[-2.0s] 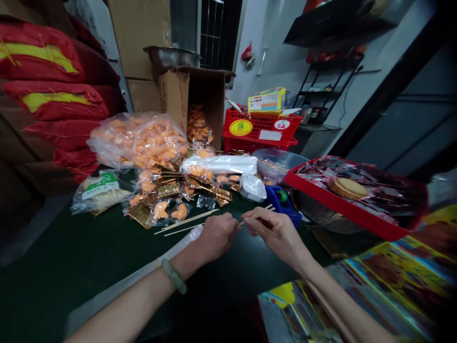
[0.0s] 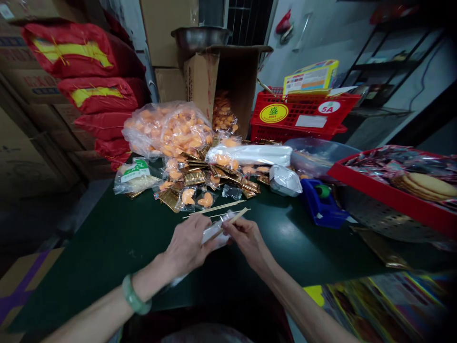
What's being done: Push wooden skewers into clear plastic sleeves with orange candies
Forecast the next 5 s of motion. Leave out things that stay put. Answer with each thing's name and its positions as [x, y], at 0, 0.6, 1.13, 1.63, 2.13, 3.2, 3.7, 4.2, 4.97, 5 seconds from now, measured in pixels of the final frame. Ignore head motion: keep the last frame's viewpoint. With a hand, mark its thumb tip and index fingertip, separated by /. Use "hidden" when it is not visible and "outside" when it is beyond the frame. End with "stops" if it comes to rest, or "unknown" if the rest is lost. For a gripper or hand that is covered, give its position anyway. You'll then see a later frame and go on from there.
small bunch of wooden skewers: [223, 229] [267, 199] [215, 186] [187, 192] [172, 216] [174, 245] [227, 259] [227, 267] [217, 265] [215, 265]
clear plastic sleeve: [207, 236] [247, 204] [215, 190] [191, 195] [177, 217] [174, 247] [227, 261] [224, 268] [214, 266] [213, 266]
left hand: [216, 242]/[214, 236] [196, 261]/[194, 265] [202, 175]/[206, 166] [186, 168]/[181, 177] [179, 164]/[186, 175] [186, 181]/[193, 180] [243, 202]/[250, 209] [226, 209]/[231, 206] [211, 204]/[224, 217] [211, 201]/[225, 217]
right hand: [220, 224]/[223, 234] [284, 189]/[289, 199] [226, 162]/[214, 165] [186, 163]/[184, 150] [206, 158]/[207, 157] [276, 221]/[278, 235] [248, 230]/[244, 215] [238, 216]/[233, 213] [247, 213]/[234, 215] [249, 212]/[234, 214]

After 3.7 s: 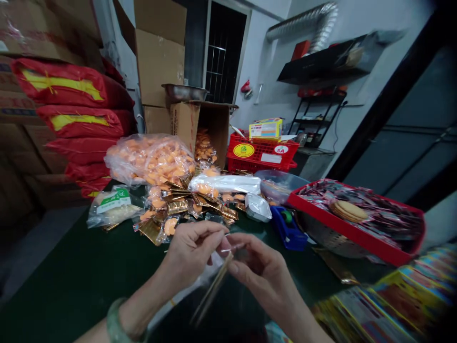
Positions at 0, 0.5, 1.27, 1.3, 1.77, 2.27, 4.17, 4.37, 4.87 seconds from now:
small bunch of wooden skewers: [212, 290] [212, 298] [203, 297] [202, 297] [215, 267] [197, 288] hidden hidden hidden
clear plastic sleeve: [212, 292] [210, 300] [201, 300] [200, 299] [214, 268] [199, 288] hidden hidden hidden
clear plastic sleeve: hidden hidden hidden hidden hidden hidden hidden [192, 273] [94, 308]
left hand: [224, 233]/[230, 239] [211, 240]/[215, 237] [198, 237]/[209, 248] [198, 234]/[210, 248] [215, 238]/[209, 219] [198, 211]/[204, 220] [210, 215]/[204, 203] [201, 218]/[198, 215] [132, 231]/[129, 228]
right hand: [229, 259]/[226, 245] [220, 246]/[217, 243] [227, 243]/[217, 246] [229, 243]/[217, 245] [222, 242]/[224, 232] [221, 235]/[225, 251] unknown

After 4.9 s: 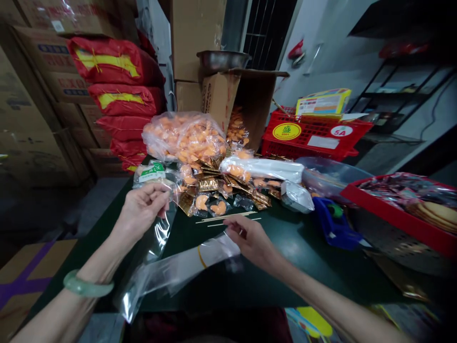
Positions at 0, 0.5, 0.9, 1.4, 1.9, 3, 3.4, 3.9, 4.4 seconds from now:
small bunch of wooden skewers: [226, 217] [221, 218] [220, 215] [267, 198] [314, 206] [352, 265] [355, 266] [347, 263] [334, 255]
clear plastic sleeve: [151, 250] [169, 265] [162, 261] [183, 242] [218, 258] [266, 259] [261, 254] [254, 256] hidden
left hand: [177, 195]/[173, 192] [200, 228]/[192, 241] [190, 223]/[183, 237] [200, 215]/[198, 219] [239, 224]/[234, 226] [280, 257]/[282, 255] [278, 261]/[281, 263] [281, 257]/[280, 264] unknown
right hand: [227, 228]/[224, 225] [229, 220]/[223, 218] [228, 216]/[223, 217] [266, 188]/[264, 188] [305, 204]/[309, 214] [346, 254]/[345, 269] [350, 255]/[346, 269] [344, 252]/[340, 261] [332, 246]/[328, 255]

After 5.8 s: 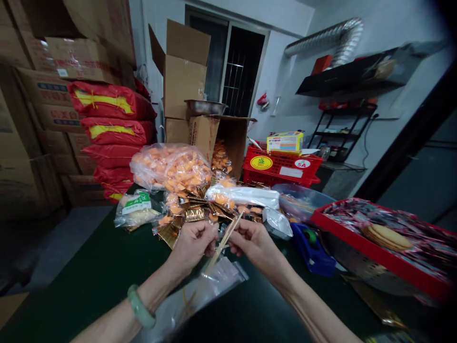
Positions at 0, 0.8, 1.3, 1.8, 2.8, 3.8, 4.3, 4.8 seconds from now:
small bunch of wooden skewers: [215, 257] [193, 298] [198, 308] [229, 299] [234, 314] [220, 319] [238, 311] [242, 291]
clear plastic sleeve: [206, 272] [196, 298] [205, 305] [233, 300] [239, 317] [226, 322] [243, 315] [244, 293]
left hand: [220, 225]/[216, 242] [219, 234]/[223, 243] [237, 249]/[243, 261] [252, 234]/[256, 245] [255, 268]/[252, 277] [256, 279]/[255, 281] [259, 265]/[257, 280] [259, 251]/[254, 270]
right hand: [223, 231]/[229, 239] [225, 231]/[218, 228] [279, 246]/[279, 255] [294, 312]/[283, 295] [266, 266]/[265, 266] [276, 294]/[262, 289] [258, 271]/[268, 294] [270, 259]/[264, 262]

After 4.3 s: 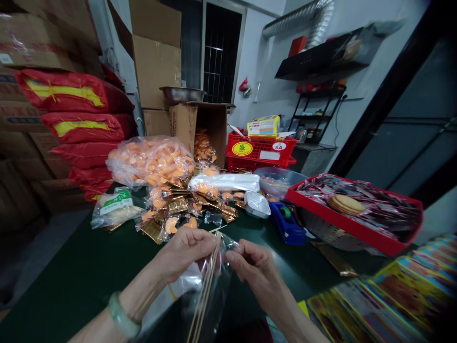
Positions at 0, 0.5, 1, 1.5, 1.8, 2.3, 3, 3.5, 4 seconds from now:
small bunch of wooden skewers: [204, 291] [212, 271] [218, 264] [220, 261] [219, 265] [223, 263] [235, 259] [270, 167] hidden
clear plastic sleeve: [209, 293] [214, 273] [221, 266] [224, 262] [222, 267] [227, 266] [237, 259] [272, 168] hidden
left hand: [223, 245]/[225, 259] [228, 232]/[224, 250] [239, 232]/[235, 249] [233, 228]/[231, 241] [238, 228]/[235, 240] [237, 233]/[240, 240] [232, 227]/[236, 227] [185, 221]/[185, 223] [167, 230]/[164, 232]
right hand: [224, 251]/[236, 270] [237, 238]/[234, 241] [239, 228]/[239, 237] [254, 218]/[249, 215] [247, 240]/[243, 255] [240, 239]/[235, 247] [243, 221]/[246, 234] [282, 156]/[285, 158] unknown

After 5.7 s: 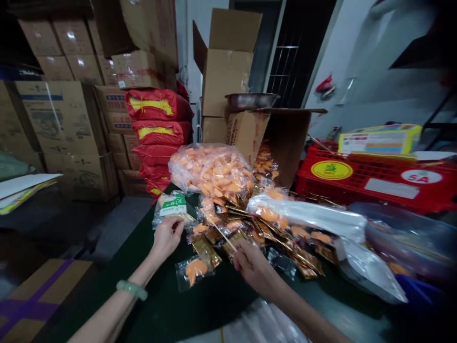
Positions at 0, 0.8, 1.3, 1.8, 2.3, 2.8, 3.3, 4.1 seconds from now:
small bunch of wooden skewers: [227, 240] [175, 203] [180, 254] [219, 215] [219, 239] [277, 277] [327, 287] outside
skewer pack with green label: [173, 211] [168, 212] [175, 261] [216, 216] [217, 256] stops
left hand: [184, 225]/[185, 225] [176, 215]/[175, 219] [192, 273]/[189, 273] [236, 217]/[237, 217] [230, 274]/[232, 282] [255, 334]/[246, 334] [343, 338]/outside outside
right hand: [233, 249]/[234, 260] [173, 212]/[177, 215] [196, 285]/[193, 270] [234, 222]/[235, 218] [240, 253]/[247, 256] [325, 296]/[331, 308] [388, 324]/[388, 338] outside

